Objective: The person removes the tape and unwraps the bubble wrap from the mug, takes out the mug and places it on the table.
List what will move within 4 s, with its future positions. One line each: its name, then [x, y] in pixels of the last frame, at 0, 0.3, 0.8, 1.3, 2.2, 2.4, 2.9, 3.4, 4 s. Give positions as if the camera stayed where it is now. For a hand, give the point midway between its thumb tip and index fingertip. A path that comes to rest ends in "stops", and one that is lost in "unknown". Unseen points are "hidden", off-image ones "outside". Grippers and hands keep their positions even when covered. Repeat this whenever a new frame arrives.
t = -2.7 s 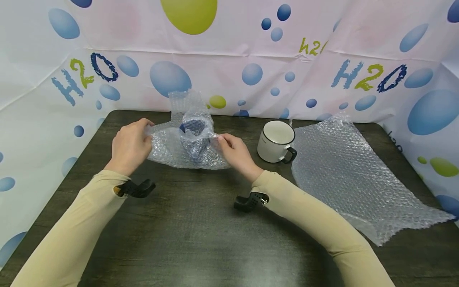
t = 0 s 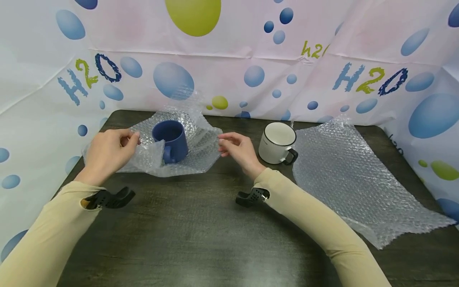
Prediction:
left hand: [137, 140] [144, 161] [157, 189] [159, 194] [170, 155] [174, 153] [177, 154] stops
right hand: [218, 139] [218, 137] [222, 134] [221, 135] [233, 139] [241, 142] [263, 146] [276, 147] [280, 146]

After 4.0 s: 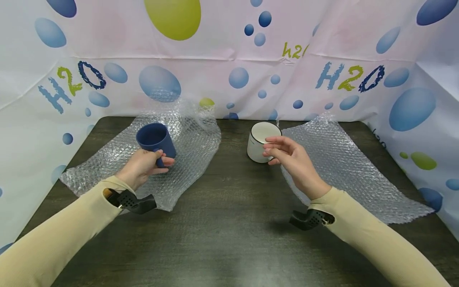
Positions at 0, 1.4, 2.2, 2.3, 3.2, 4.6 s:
blue mug: [156, 142] [177, 134] [198, 141] [200, 141] [226, 151] [218, 146]
left hand: [167, 156] [181, 154] [198, 161] [200, 161] [224, 171] [217, 163]
right hand: [266, 144] [273, 142] [276, 140] [275, 141] [276, 142] [272, 145]

